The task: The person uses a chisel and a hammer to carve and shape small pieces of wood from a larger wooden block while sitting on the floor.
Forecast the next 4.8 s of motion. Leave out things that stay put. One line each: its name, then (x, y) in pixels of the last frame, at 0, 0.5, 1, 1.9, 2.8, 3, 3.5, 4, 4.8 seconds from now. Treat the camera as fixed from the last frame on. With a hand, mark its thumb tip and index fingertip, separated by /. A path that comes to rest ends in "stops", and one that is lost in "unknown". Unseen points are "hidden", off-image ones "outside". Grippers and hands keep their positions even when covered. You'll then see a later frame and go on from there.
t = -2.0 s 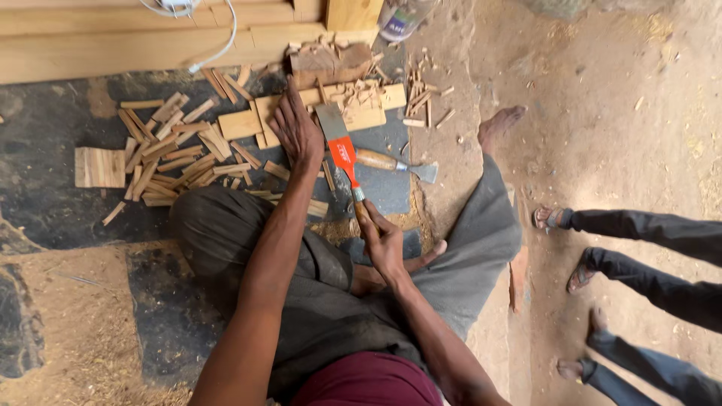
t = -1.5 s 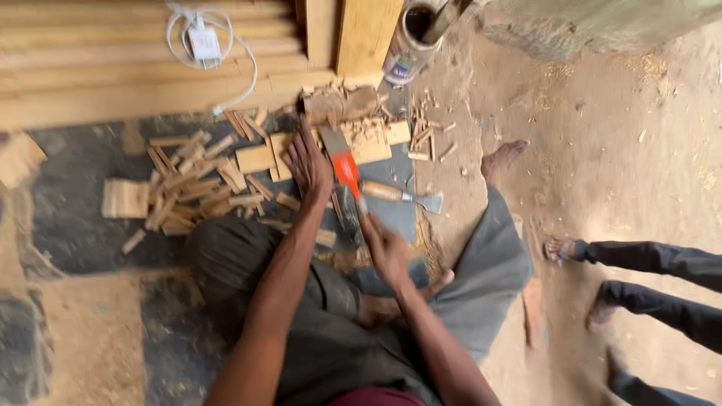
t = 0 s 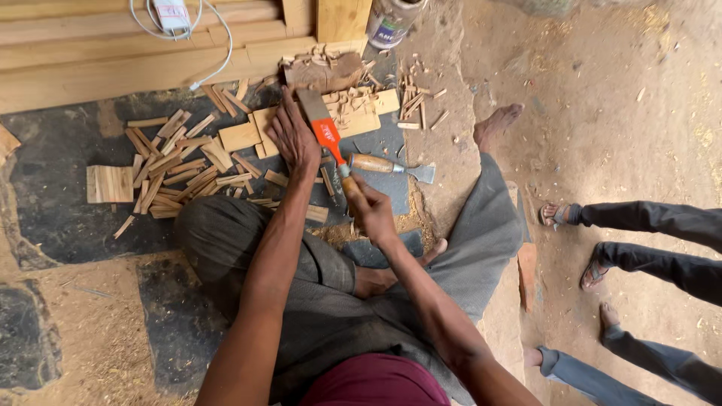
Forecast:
wide orange chisel with wooden handle: (337, 156) (365, 171) (366, 167) (359, 173) (375, 169) (374, 170) (376, 166) stops
small wooden peg: hidden (314, 100) (379, 111) (379, 164) hidden hidden hidden hidden hidden
small wooden peg: hidden hidden hidden hidden hidden hidden hidden (189, 118) (227, 123)
left hand: (303, 123)/(282, 88) (291, 84)/(304, 87) (351, 109)/(352, 92) (359, 145)/(352, 140) (200, 169)/(190, 161) (194, 162)/(190, 157) (197, 133)/(202, 115) (193, 136)/(189, 121) (246, 130)/(239, 116)
right hand: (354, 192)/(352, 175) (373, 211)/(379, 192) (368, 204)/(372, 188) (360, 209)/(362, 201) (375, 209)/(373, 209) (374, 209)/(373, 206) (375, 206)/(376, 202) stops

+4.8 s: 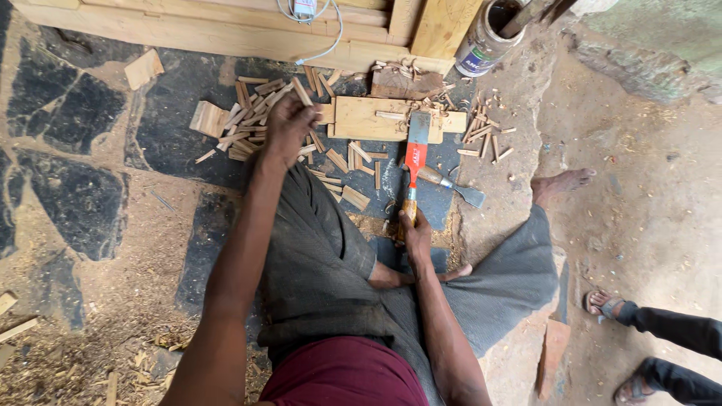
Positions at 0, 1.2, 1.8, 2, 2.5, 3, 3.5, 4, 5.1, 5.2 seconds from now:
wide orange chisel with wooden handle: (413, 177) (413, 176) (410, 176) (411, 178) (423, 177) (403, 158) (404, 178) (404, 181) (414, 159) (427, 167)
small wooden peg: (301, 91) (383, 129) (386, 101) (392, 96) (391, 95) (391, 92) (391, 92) (391, 92) (391, 92) (386, 96)
left hand: (313, 107)/(311, 94) (373, 120)/(380, 121) (383, 112)/(388, 98) (384, 121)/(392, 113) (382, 123)/(398, 109) (389, 126)/(365, 85) (391, 126)/(362, 84) (388, 127)/(358, 83) (392, 122)/(374, 86) (392, 123)/(388, 90)
right hand: (402, 212)/(403, 209) (401, 211)/(402, 211) (400, 211)/(402, 208) (400, 212)/(403, 210) (412, 216)/(410, 214) (400, 198)/(409, 184) (402, 216)/(409, 206) (407, 215)/(412, 203) (411, 200)/(417, 186) (421, 212)/(430, 197)

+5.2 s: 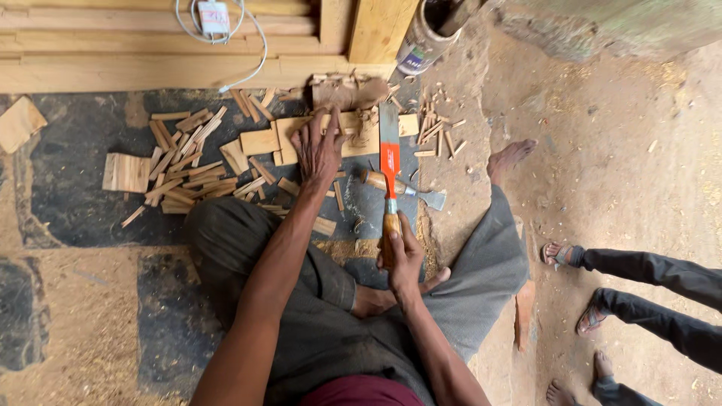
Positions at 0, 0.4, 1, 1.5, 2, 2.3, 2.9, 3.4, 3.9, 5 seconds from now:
wide orange chisel with wooden handle: (390, 185) (385, 196) (385, 195) (384, 195) (364, 176) (360, 198) (356, 175) (356, 179) (385, 194) (366, 198)
small wooden peg: (335, 120) (324, 130) (327, 119) (334, 118) (338, 117) (340, 117) hidden hidden (334, 115) (332, 113)
left hand: (343, 138)/(333, 107) (315, 116)/(322, 115) (330, 123)/(328, 116) (338, 130)/(339, 124) (335, 137)/(308, 105) (333, 137)/(304, 104) (317, 135)/(302, 100) (313, 132)/(302, 101) (338, 133)/(346, 117) (337, 138)/(312, 101)
right hand: (394, 234)/(399, 214) (388, 238)/(395, 220) (386, 235)/(395, 218) (387, 235)/(396, 218) (369, 223)/(378, 203) (369, 238)/(375, 223) (369, 215)/(371, 200) (366, 217)/(367, 203) (392, 239)/(396, 220) (375, 240)/(381, 223)

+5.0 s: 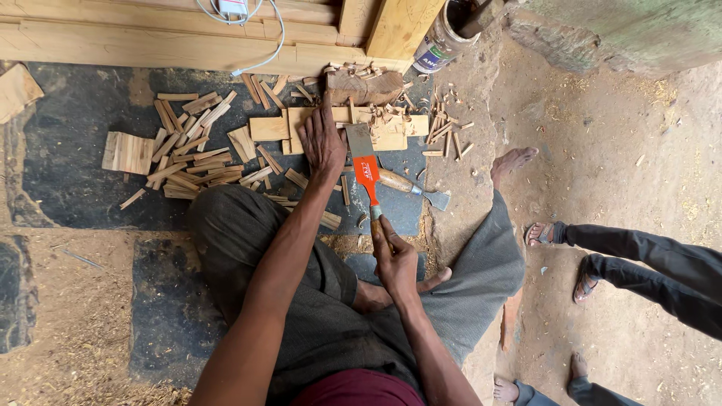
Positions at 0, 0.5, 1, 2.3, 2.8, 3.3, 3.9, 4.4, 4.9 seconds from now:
wide orange chisel with wooden handle: (371, 194) (366, 170) (364, 171) (368, 194) (364, 168) (361, 167) (403, 185) (370, 189) (370, 184)
left hand: (343, 131)/(321, 92) (336, 128)/(318, 88) (326, 121)/(323, 86) (339, 127)/(321, 92) (330, 127)/(319, 90) (320, 130)/(315, 90) (352, 132)/(346, 114) (336, 130)/(346, 126) (334, 131)/(333, 106)
right hand: (377, 236)/(383, 220) (372, 207)/(376, 191) (367, 206)/(370, 191) (375, 236)/(378, 219) (371, 208)/(375, 191) (368, 208)/(369, 192) (393, 235)/(411, 209) (377, 234)/(382, 214) (378, 225)/(383, 207)

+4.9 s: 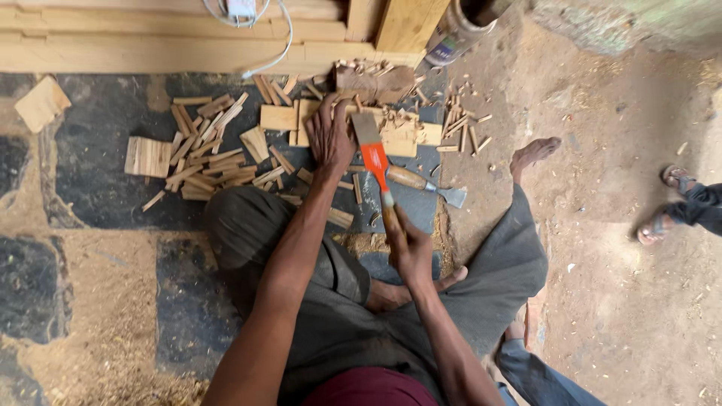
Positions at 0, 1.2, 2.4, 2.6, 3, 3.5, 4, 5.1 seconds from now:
wide orange chisel with wooden handle: (381, 182) (435, 212) (382, 226) stops
light wooden board with tenons: (351, 126) (351, 126) (353, 126) (351, 127) (344, 127) (190, 118) (179, 129) (196, 121)
dark brown wooden block: (375, 83) (375, 83) (375, 83) (375, 83) (375, 83) (375, 83) (369, 84) (389, 94)
left hand: (347, 128)/(345, 103) (357, 111)/(362, 98) (352, 160)/(344, 92) (355, 162)/(356, 99) (345, 161)/(349, 110) (208, 158)/(174, 107) (197, 170)/(153, 129) (212, 166)/(169, 124)
right hand: (391, 223)/(397, 204) (410, 253)/(432, 224) (377, 120)/(399, 85) (380, 128)/(391, 105) (446, 122)/(445, 112) (351, 116)/(374, 101) (377, 107)/(383, 67) (393, 128)/(405, 115)

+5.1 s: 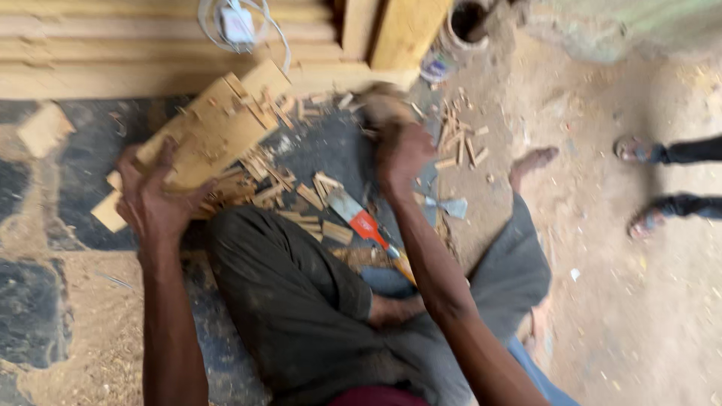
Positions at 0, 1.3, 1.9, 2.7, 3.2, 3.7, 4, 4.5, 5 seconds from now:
light wooden board with tenons: (197, 142) (208, 132) (261, 122) (323, 134) (310, 120) (353, 148) (354, 140) (340, 136) (342, 137)
dark brown wooden block: (387, 111) (361, 118) (364, 102) stops
left hand: (213, 186)/(171, 147) (225, 178)/(182, 131) (266, 163)/(242, 115) (323, 172)/(322, 128) (307, 164)/(301, 114) (352, 181)/(355, 140) (355, 172)/(357, 131) (341, 168)/(339, 128) (324, 139)/(324, 133)
right hand: (392, 142)/(403, 129) (370, 138)/(373, 117) (354, 179)/(337, 168) (380, 176)/(378, 167) (276, 211)/(269, 176) (356, 229)/(345, 215) (367, 230)/(355, 218) (365, 228)/(353, 220) (371, 130)/(400, 106)

